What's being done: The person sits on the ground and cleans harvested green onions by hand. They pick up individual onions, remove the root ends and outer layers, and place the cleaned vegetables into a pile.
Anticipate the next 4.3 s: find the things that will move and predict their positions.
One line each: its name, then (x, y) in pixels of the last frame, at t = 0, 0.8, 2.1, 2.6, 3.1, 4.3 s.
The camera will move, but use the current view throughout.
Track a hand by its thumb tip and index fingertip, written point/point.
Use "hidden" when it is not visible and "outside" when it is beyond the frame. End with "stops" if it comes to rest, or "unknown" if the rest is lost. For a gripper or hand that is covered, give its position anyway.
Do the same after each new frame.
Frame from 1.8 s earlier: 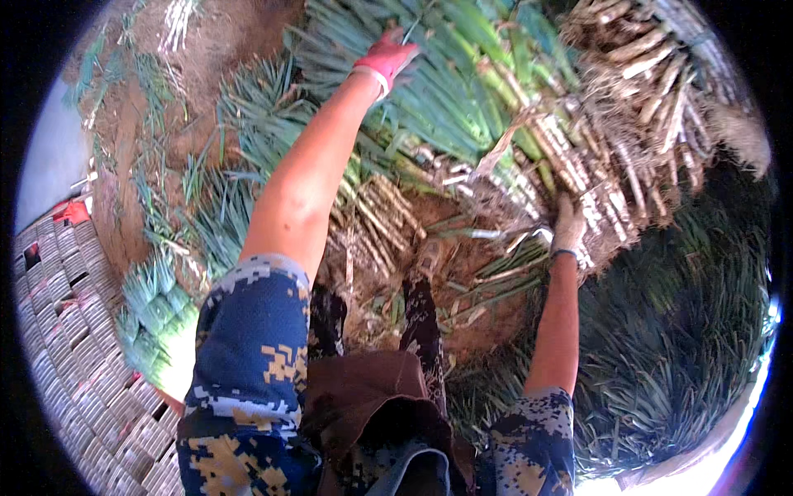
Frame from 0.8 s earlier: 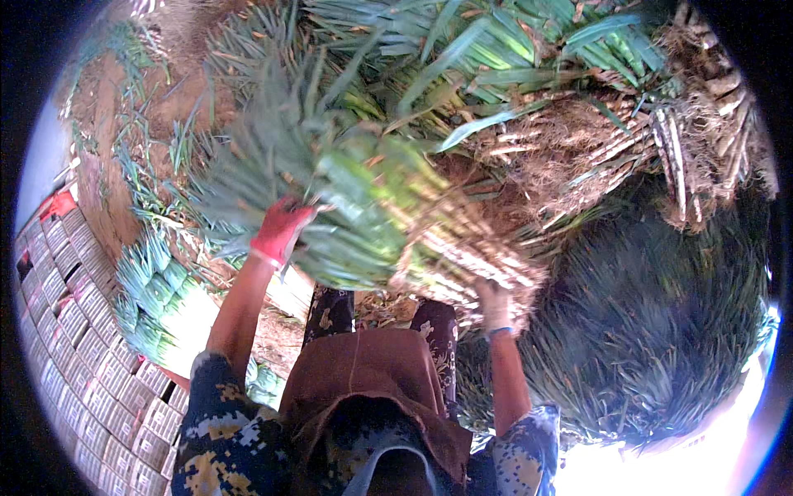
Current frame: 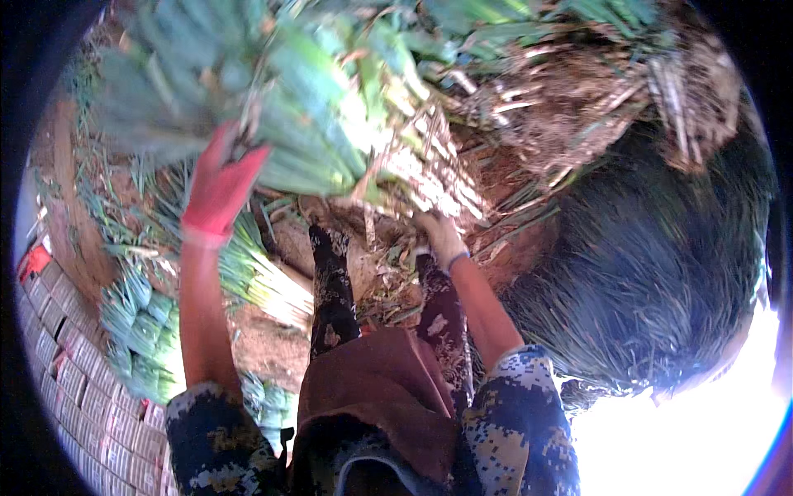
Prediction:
tied bundle of green onions: (304, 112) (349, 119) (349, 119) (349, 119) (349, 119) (324, 88)
left hand: (268, 145)/(256, 121) (387, 195)/(382, 179) (416, 193)/(415, 202) (350, 245)/(350, 242) (360, 236)/(362, 233) (390, 131)/(386, 120)
right hand: (420, 232)/(421, 223) (416, 200)/(416, 206) (440, 220)/(438, 225) (439, 204)/(450, 183) (417, 197)/(419, 195) (459, 248)/(458, 257)

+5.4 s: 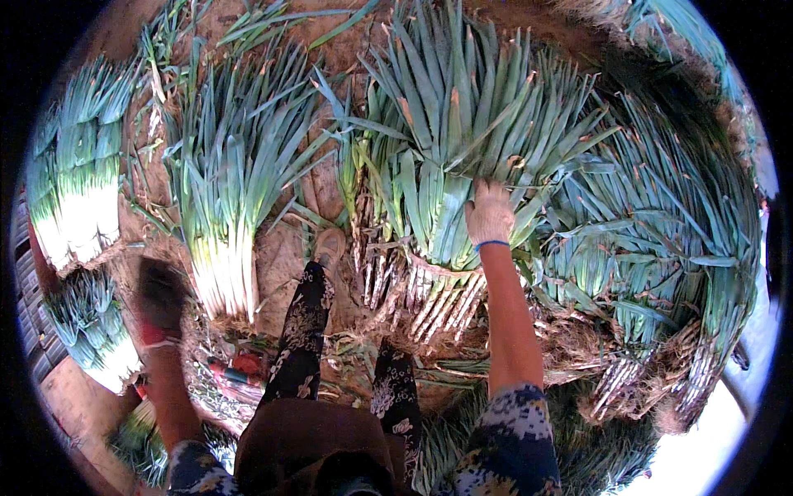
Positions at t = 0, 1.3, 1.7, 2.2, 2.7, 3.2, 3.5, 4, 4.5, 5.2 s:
tied bundle of green onions: (458, 192) (479, 174) stops
thin green tie strip: (489, 181) hidden (476, 215) (487, 232) (485, 243) (382, 361) (299, 440) (154, 360) hidden hidden
small red and green stool: (235, 382) (235, 382) (235, 382) (235, 382) (235, 382) (235, 382) (235, 382) (235, 382) (235, 382) (257, 382)
left hand: (173, 266)/(181, 270) (326, 289)/(336, 299) (311, 290)/(323, 299) (298, 297)/(306, 292) (275, 288)/(286, 290) (386, 319)/(403, 333) (320, 434)/(358, 419) (113, 388)/(113, 379) (194, 395)/(194, 387) (296, 335)/(301, 329)
right hand: (475, 200)/(478, 183) (451, 187)/(484, 193) (472, 221)/(484, 227) (489, 232)/(499, 234) (498, 252)/(510, 253) outside outside/(243, 489) (469, 435)/(464, 444) (368, 422)/(386, 406) (257, 382)/(263, 369)

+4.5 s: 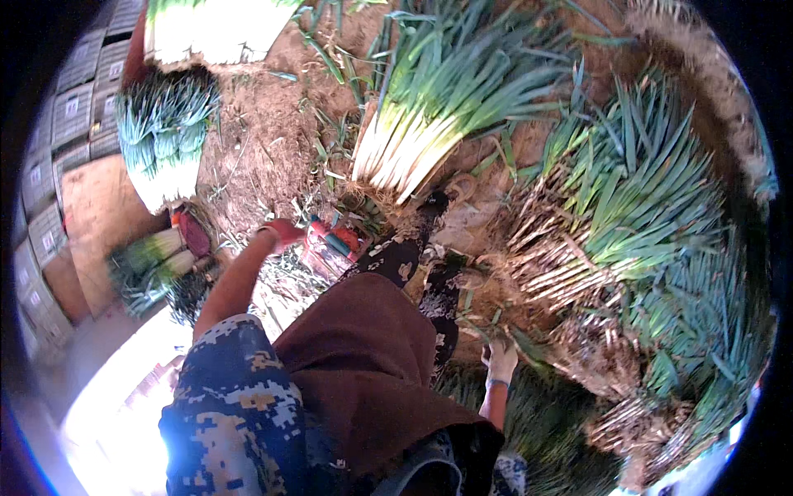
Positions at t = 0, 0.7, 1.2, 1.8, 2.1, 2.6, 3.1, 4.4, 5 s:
small red and green stool: (332, 248) (345, 259) (332, 255) hidden hidden hidden hidden hidden hidden
green onion: hidden hidden hidden hidden (589, 256) (589, 257) (567, 267) (513, 271) (492, 310)
left hand: (301, 240)/(301, 233) (469, 235)/(471, 232) (495, 222)/(491, 223) (529, 228)/(532, 224) (528, 241)/(535, 238) (502, 230)/(507, 223) (526, 251)/(527, 245) (526, 280)/(529, 283) (531, 312)/(528, 338)
right hand: (494, 338)/(505, 332) (359, 259)/(369, 250) (348, 257)/(348, 262) (481, 245)/(491, 241) (546, 268)/(555, 277) (552, 265)/(565, 277) (526, 283)/(529, 277) (476, 276)/(481, 269) (474, 304)/(476, 290)

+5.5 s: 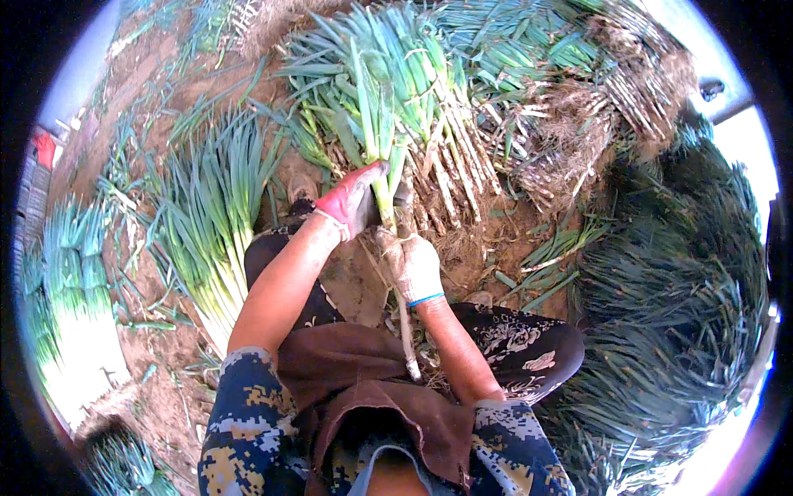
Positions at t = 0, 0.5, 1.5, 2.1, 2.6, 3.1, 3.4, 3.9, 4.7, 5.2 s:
green onion: (387, 211) (378, 206) (393, 203) (367, 184) (384, 192) (389, 196) (385, 196) (389, 208) (403, 196) (300, 105)
left hand: (385, 162)/(401, 167) (379, 156)/(395, 161) (397, 169)/(404, 168) (360, 132)/(376, 138) (390, 168)/(398, 169) (405, 177)/(400, 174) (409, 177)/(402, 177) (400, 177)/(401, 182) (390, 127)/(395, 138) (296, 86)/(303, 93)
right hand: (381, 233)/(392, 242) (397, 236)/(388, 227) (405, 218)/(417, 203) (475, 347)/(485, 333) (397, 208)/(404, 194) (394, 213)/(406, 206) (364, 290)/(377, 282) (592, 300)/(579, 286) (420, 359)/(411, 350) (416, 291)/(427, 280)

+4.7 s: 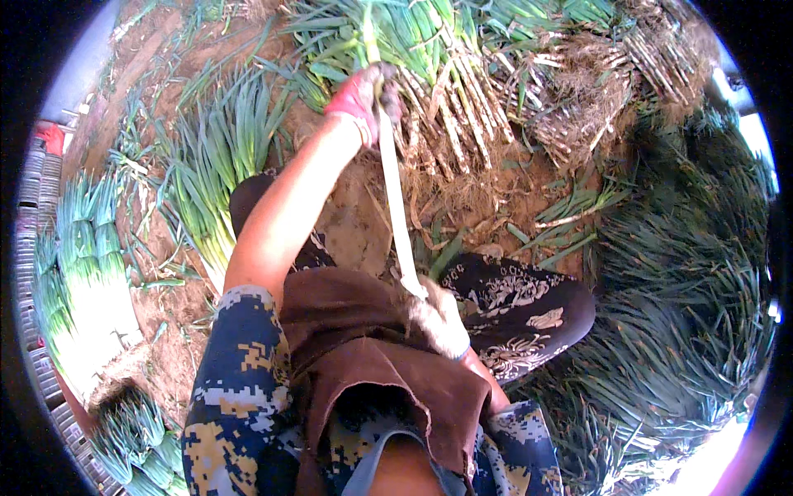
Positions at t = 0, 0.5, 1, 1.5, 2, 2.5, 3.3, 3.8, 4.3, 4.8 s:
green onion: (382, 118) (296, 52) (283, 86) (276, 75) (287, 122) stops
green onion: hidden hidden hidden (380, 106) (358, 96) (359, 126) (373, 165) (342, 148) (346, 151) (355, 147)
left hand: (384, 65)/(390, 76) (294, 36)/(301, 42) (278, 61)/(287, 64) (275, 79)/(282, 86) (362, 134)/(364, 144) (355, 163)/(334, 172) (380, 131)/(395, 121) (342, 95)/(387, 84) (344, 74)/(412, 70) (355, 87)/(383, 90)
right hand: (410, 304)/(403, 295) (416, 235)/(429, 224) (390, 159)/(406, 139) (389, 160)/(408, 155) (375, 144)/(388, 146) (416, 242)/(428, 240) (398, 173)/(399, 160) (431, 206)/(423, 214) (385, 190)/(378, 194) (389, 164)/(386, 158)

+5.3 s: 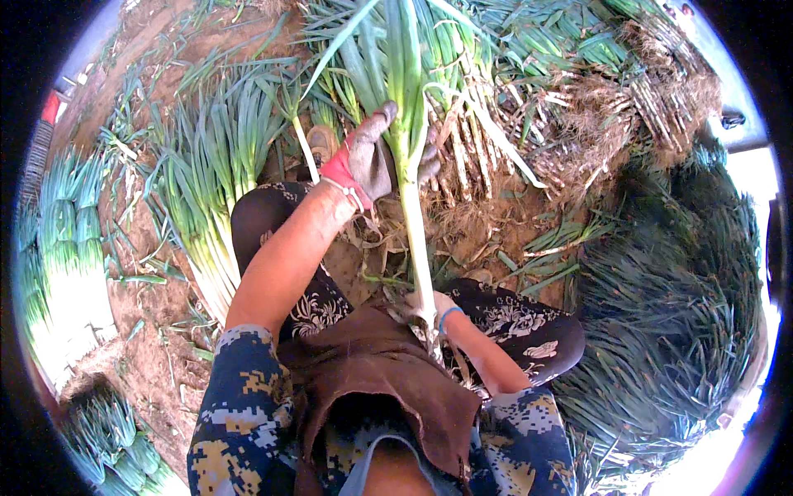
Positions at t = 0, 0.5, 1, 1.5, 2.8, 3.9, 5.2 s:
green onion: (409, 186) (397, 167) (370, 100) (280, 81) (318, 116) stops
left hand: (383, 104)/(422, 112) (356, 96)/(387, 100) (347, 32)/(364, 42) (284, 62)/(286, 73) (411, 135)/(416, 130) (433, 126)/(456, 134) (421, 138)/(442, 143)
right hand: (403, 309)/(401, 300) (420, 255)/(396, 269) (420, 307)/(406, 295) (386, 258)/(397, 251) (432, 264)/(430, 244) (439, 264)/(435, 250) (426, 229)/(412, 231)

